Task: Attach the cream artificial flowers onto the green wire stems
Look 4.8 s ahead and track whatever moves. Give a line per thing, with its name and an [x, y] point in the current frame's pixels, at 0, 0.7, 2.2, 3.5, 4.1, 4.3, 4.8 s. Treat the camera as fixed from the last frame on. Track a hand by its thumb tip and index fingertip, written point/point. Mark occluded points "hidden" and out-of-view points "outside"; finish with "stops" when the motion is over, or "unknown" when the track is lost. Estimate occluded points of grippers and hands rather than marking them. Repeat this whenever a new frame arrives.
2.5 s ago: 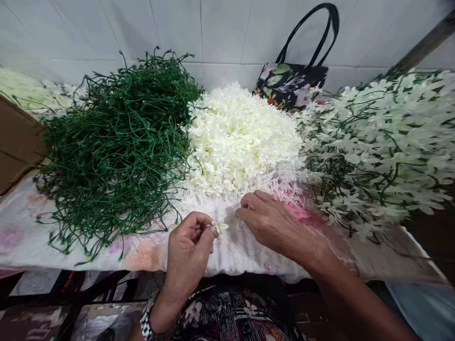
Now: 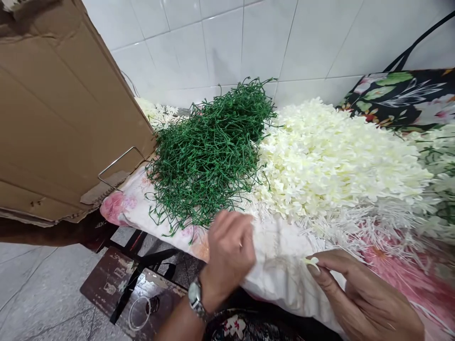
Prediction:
cream artificial flower: [311, 262] [312, 260] [331, 269] [323, 281] [302, 266] [298, 263] [306, 270]
forked green wire stem: hidden hidden [268, 235] [309, 280] [296, 271] [294, 268] [291, 270]
left hand: [248, 223]/[260, 223] [228, 202]/[232, 206] [247, 237]/[257, 225] [302, 273]/[319, 290] [286, 265]/[302, 283] [283, 263]/[297, 280] [285, 265]/[299, 278]
right hand: [314, 266]/[310, 266] [317, 266]/[313, 266] [335, 274]/[333, 274] [335, 289]/[327, 292] [315, 273]/[307, 281] [310, 269]/[301, 277] [315, 289]/[312, 265]

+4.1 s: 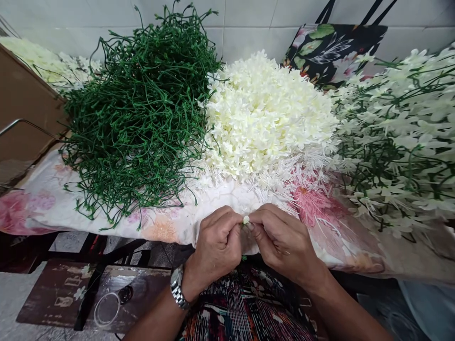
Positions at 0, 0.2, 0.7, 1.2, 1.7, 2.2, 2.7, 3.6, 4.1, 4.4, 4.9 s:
cream artificial flower: [246, 220] [243, 218] [247, 223] [246, 226] [244, 223] [242, 223] [225, 221] [226, 219] [218, 223] [199, 231] [170, 214]
forked green wire stem: [242, 225] [240, 224] [237, 226] [241, 227] [239, 235] [236, 244] [234, 254] [238, 235] [232, 239] [213, 226] [185, 209]
left hand: [234, 223]/[247, 234] [231, 222]/[243, 233] [232, 223]/[243, 231] [234, 225]/[245, 234] [232, 223]/[243, 233] [231, 222]/[241, 234] [225, 220]/[227, 220] [240, 223]/[229, 224] [234, 228]/[225, 228] [226, 231]/[218, 238] [194, 205]/[190, 212]
right hand: [255, 222]/[250, 231] [252, 220]/[245, 229] [253, 237]/[251, 216] [255, 225]/[248, 229] [250, 223]/[246, 230] [250, 222]/[244, 230] [266, 245]/[262, 228] [251, 229]/[237, 232] [247, 231]/[234, 230] [230, 240]/[208, 231] [211, 180]/[209, 188]

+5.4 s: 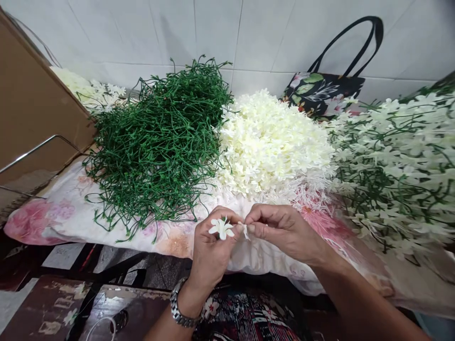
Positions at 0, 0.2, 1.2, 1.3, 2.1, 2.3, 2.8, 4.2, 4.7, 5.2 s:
cream artificial flower: [222, 228] [217, 234] [218, 221] [218, 221] [229, 226] [230, 227] [232, 230] [236, 248] [223, 242] [237, 258]
forked green wire stem: hidden hidden [219, 231] [219, 231] [230, 235] [231, 237] [232, 240] hidden [244, 240] [251, 250]
cream artificial flower: [245, 230] [249, 231] hidden hidden [256, 232] [259, 232] [261, 234] [260, 242] [267, 244] [257, 245]
white plastic stamen: hidden hidden [282, 206] [283, 206] [260, 227] [263, 224] [263, 225] [268, 241] [275, 242] hidden
left hand: [241, 225]/[240, 223] [240, 227]/[238, 233] [247, 224]/[235, 226] [248, 224]/[237, 226] [259, 230]/[250, 246] [259, 230]/[250, 248] [261, 231]/[257, 241] [253, 244]/[261, 244] [247, 241]/[259, 241] [247, 252]/[264, 262]
right hand: [244, 227]/[245, 234] [271, 222]/[263, 223] [294, 209]/[286, 208] [294, 209]/[285, 206] [267, 231]/[263, 230] [267, 229]/[262, 227] [265, 233]/[263, 232] [262, 243]/[264, 247] [271, 243]/[272, 249] [268, 247]/[263, 249]

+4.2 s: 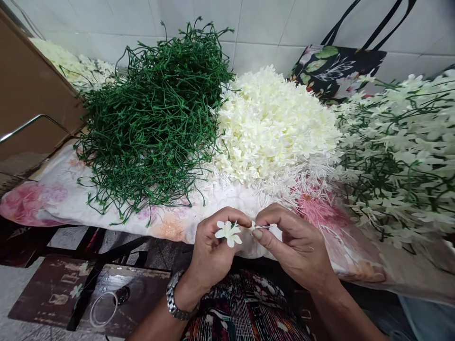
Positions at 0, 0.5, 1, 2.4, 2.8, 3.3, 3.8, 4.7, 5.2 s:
cream artificial flower: [228, 233] [215, 227] [229, 243] [225, 223] [229, 230] [237, 228] [221, 229] [227, 236] [226, 231]
forked green wire stem: hidden [237, 225] [243, 235] [233, 220] [238, 225] hidden hidden [239, 220] [238, 219]
cream artificial flower: [253, 227] [260, 230] [250, 230] [240, 222] [246, 227] [245, 222] [240, 221] [245, 219] [243, 218]
white plastic stamen: [262, 226] [269, 227] hidden [248, 221] [254, 226] hidden hidden hidden hidden
left hand: [247, 229]/[254, 229] [240, 226]/[252, 227] [240, 237]/[256, 247] [235, 223]/[228, 237] [237, 229]/[240, 243] [234, 233]/[233, 244] [235, 224]/[241, 232] [234, 225]/[248, 226] [233, 223]/[242, 231]
right hand: [256, 229]/[257, 232] [265, 229]/[265, 234] [261, 233]/[256, 234] [249, 225]/[241, 221] [260, 228]/[251, 227] [252, 221]/[248, 229] [250, 220]/[243, 225] [256, 218]/[252, 225] [252, 216]/[247, 223]

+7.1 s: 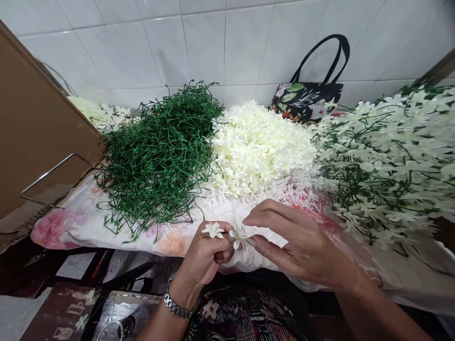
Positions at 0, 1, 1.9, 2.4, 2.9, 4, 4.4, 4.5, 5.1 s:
forked green wire stem: [226, 235] [280, 207] hidden hidden hidden hidden hidden hidden hidden
forked green wire stem: hidden hidden hidden hidden [202, 202] [224, 216] [234, 218] [239, 218] [254, 214]
left hand: [237, 237]/[233, 238] [244, 235]/[246, 199] [199, 213]/[204, 212] [186, 204]/[191, 209] [198, 217]/[210, 213] [242, 215]/[242, 221] [251, 218]/[250, 221] [255, 221]/[254, 221] [270, 222]/[272, 223]
right hand: [255, 234]/[244, 231] [306, 202]/[302, 211] unknown

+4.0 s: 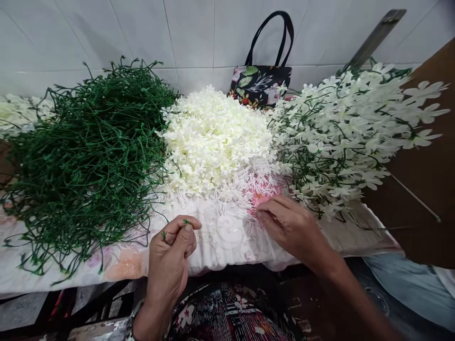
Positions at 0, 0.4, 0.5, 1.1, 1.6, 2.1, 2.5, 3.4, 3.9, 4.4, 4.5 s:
forked green wire stem: [176, 228] [191, 226] [197, 225] [214, 216] [208, 218] [225, 220] [206, 224] [178, 180] [166, 218] [171, 230] [170, 232]
white plastic stamen: hidden hidden hidden [236, 218] [230, 223] [240, 213] [242, 208] [234, 196] [207, 220] [204, 221] [203, 222]
cream artificial flower: hidden hidden hidden hidden hidden hidden hidden hidden [196, 213] [200, 222] [198, 224]
left hand: [196, 223]/[199, 228] [208, 223]/[210, 225] [214, 224]/[215, 223] [231, 221]/[233, 221] [225, 222]/[228, 221] [230, 221]/[238, 218] [214, 220]/[222, 215] [185, 180]/[188, 181] [197, 214]/[195, 212] [199, 225]/[199, 219] [198, 226]/[198, 219]
right hand: [258, 212]/[253, 218] [252, 213]/[251, 222] [252, 213]/[251, 222] [243, 221]/[237, 219] [247, 216]/[241, 209] [250, 215]/[244, 216] [256, 213]/[245, 213] [244, 197]/[237, 196] [220, 215]/[214, 222] [211, 217]/[206, 227] [211, 218]/[206, 229]

